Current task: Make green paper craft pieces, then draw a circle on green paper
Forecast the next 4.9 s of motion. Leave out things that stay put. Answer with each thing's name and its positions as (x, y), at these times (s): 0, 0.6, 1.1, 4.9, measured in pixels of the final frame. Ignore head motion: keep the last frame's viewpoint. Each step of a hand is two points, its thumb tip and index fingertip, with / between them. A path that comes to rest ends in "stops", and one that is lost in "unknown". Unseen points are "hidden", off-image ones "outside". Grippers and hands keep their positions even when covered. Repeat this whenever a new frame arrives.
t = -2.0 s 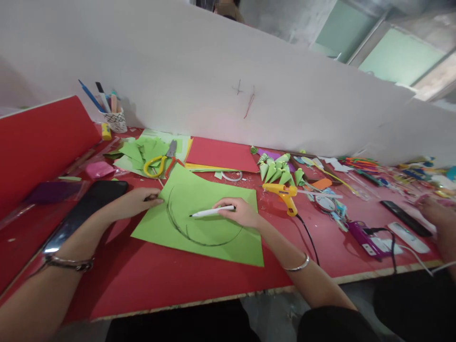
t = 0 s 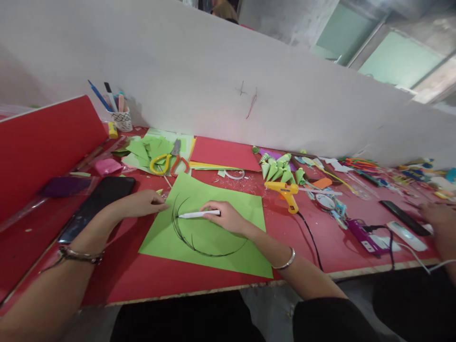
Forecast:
white marker with black tip: (199, 215) (211, 199) (199, 212) (241, 245)
right hand: (204, 216)/(201, 215) (215, 201)/(212, 200) (203, 212)/(200, 212) (229, 260)/(227, 247)

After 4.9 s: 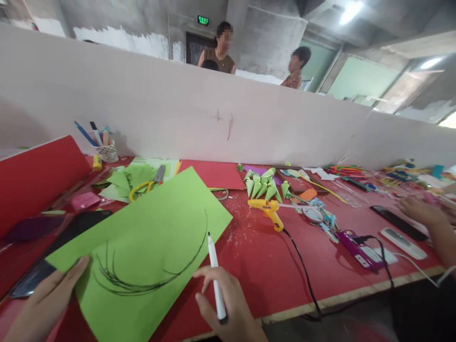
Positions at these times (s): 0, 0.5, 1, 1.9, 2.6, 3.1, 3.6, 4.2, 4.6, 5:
green paper sheet: hidden (190, 239) (206, 235) (209, 245) (213, 249) (195, 243) (190, 253) (188, 257) stops
white marker with black tip: (217, 277) (204, 289) (226, 288) (238, 290) (258, 284) (261, 273) (245, 230) (204, 219) (200, 225) (197, 227)
right hand: (203, 298)/(200, 283) (191, 305)/(193, 304) (224, 286)/(212, 295) (232, 293)/(222, 297) (251, 291)/(239, 286) (252, 291)/(245, 275) (240, 230)/(232, 224) (200, 218)/(195, 214) (197, 224)/(193, 222) (196, 227)/(192, 224)

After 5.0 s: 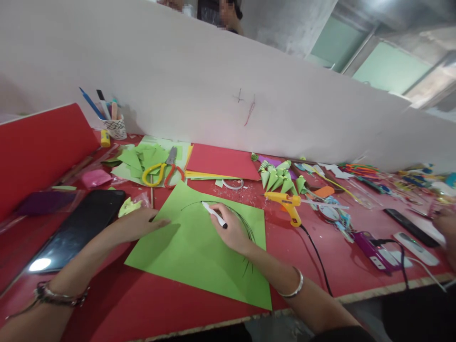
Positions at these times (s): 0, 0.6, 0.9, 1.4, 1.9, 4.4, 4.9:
green paper sheet: (204, 245) (204, 245) (204, 245) (204, 245) (204, 245) (206, 221) (211, 226)
white marker with black tip: (214, 215) (214, 215) (203, 226) (205, 224) (203, 225) (231, 206) (214, 200)
left hand: (172, 220)/(153, 229) (169, 215)/(154, 226) (167, 214)/(156, 228) (167, 215)/(157, 228) (168, 215)/(158, 228) (162, 228)/(157, 236) (170, 209)/(161, 218)
right hand: (213, 215)/(209, 211) (213, 216)/(207, 210) (203, 231)/(195, 224) (204, 228)/(197, 220) (202, 232)/(196, 221) (233, 207)/(229, 201) (214, 203)/(211, 201)

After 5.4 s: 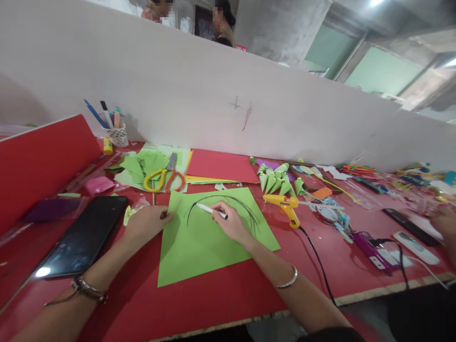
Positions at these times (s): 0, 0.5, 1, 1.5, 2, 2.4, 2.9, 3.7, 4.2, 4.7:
green paper sheet: (212, 231) (212, 231) (212, 231) (212, 231) (212, 231) (212, 231) (212, 231) (214, 230) (208, 225) (221, 243)
white marker with black tip: (212, 211) (212, 209) (211, 212) (210, 217) (210, 218) (210, 215) (211, 214) (216, 206) (239, 193) (238, 206)
left hand: (172, 214)/(162, 222) (172, 213)/(162, 223) (172, 213)/(162, 221) (173, 213)/(161, 222) (173, 212)/(162, 221) (173, 212)/(162, 221) (173, 211)/(162, 219) (178, 237)/(173, 234) (164, 223)/(151, 230) (183, 197)/(182, 191)
right hand: (213, 213)/(211, 213) (214, 211)/(210, 211) (213, 213)/(209, 213) (214, 216)/(210, 217) (215, 218)/(210, 218) (215, 213)/(211, 216) (216, 213)/(213, 214) (221, 202)/(216, 202) (245, 196)/(242, 192) (238, 206)/(231, 201)

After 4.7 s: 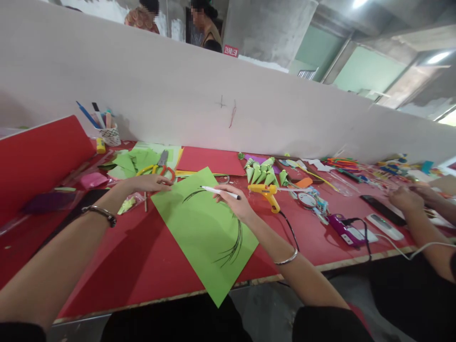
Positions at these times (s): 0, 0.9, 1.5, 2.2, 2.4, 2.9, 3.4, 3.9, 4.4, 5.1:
white marker with black tip: (221, 193) (215, 200) (213, 199) (207, 202) (206, 203) (206, 202) (202, 207) (207, 200) (201, 209) (201, 209)
left hand: (172, 189)/(173, 185) (172, 199)/(159, 205) stops
right hand: (220, 193)/(215, 190) (214, 200)/(211, 199) (211, 198)/(208, 197) (205, 206)/(202, 201) (204, 208)/(199, 201) (206, 204)/(200, 200) (203, 210)/(196, 206) (206, 201)/(201, 198) (202, 212)/(196, 209) (201, 213)/(195, 209)

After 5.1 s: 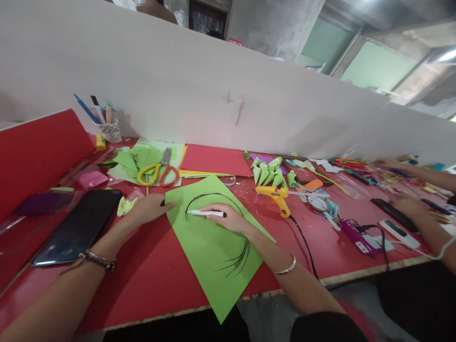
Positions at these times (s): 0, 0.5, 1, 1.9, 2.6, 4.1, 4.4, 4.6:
green paper sheet: (216, 237) (216, 237) (216, 237) (216, 237) (216, 237) (203, 243) (200, 240) (208, 240)
white marker with black tip: (207, 213) (211, 208) (208, 213) (213, 206) (208, 215) (227, 198) (224, 200) (220, 206)
left hand: (174, 203)/(162, 209) (174, 203)/(162, 209) (175, 202)/(162, 209) (175, 202)/(161, 210) (175, 203)/(161, 210) (171, 207)/(164, 210) (178, 198)/(173, 201) (181, 198)/(178, 201)
right hand: (208, 218)/(200, 213) (210, 210)/(204, 206) (209, 214)/(202, 212) (212, 209)/(206, 203) (208, 218)/(200, 214) (225, 196)/(220, 194) (221, 201)/(218, 198) (219, 203)/(215, 203)

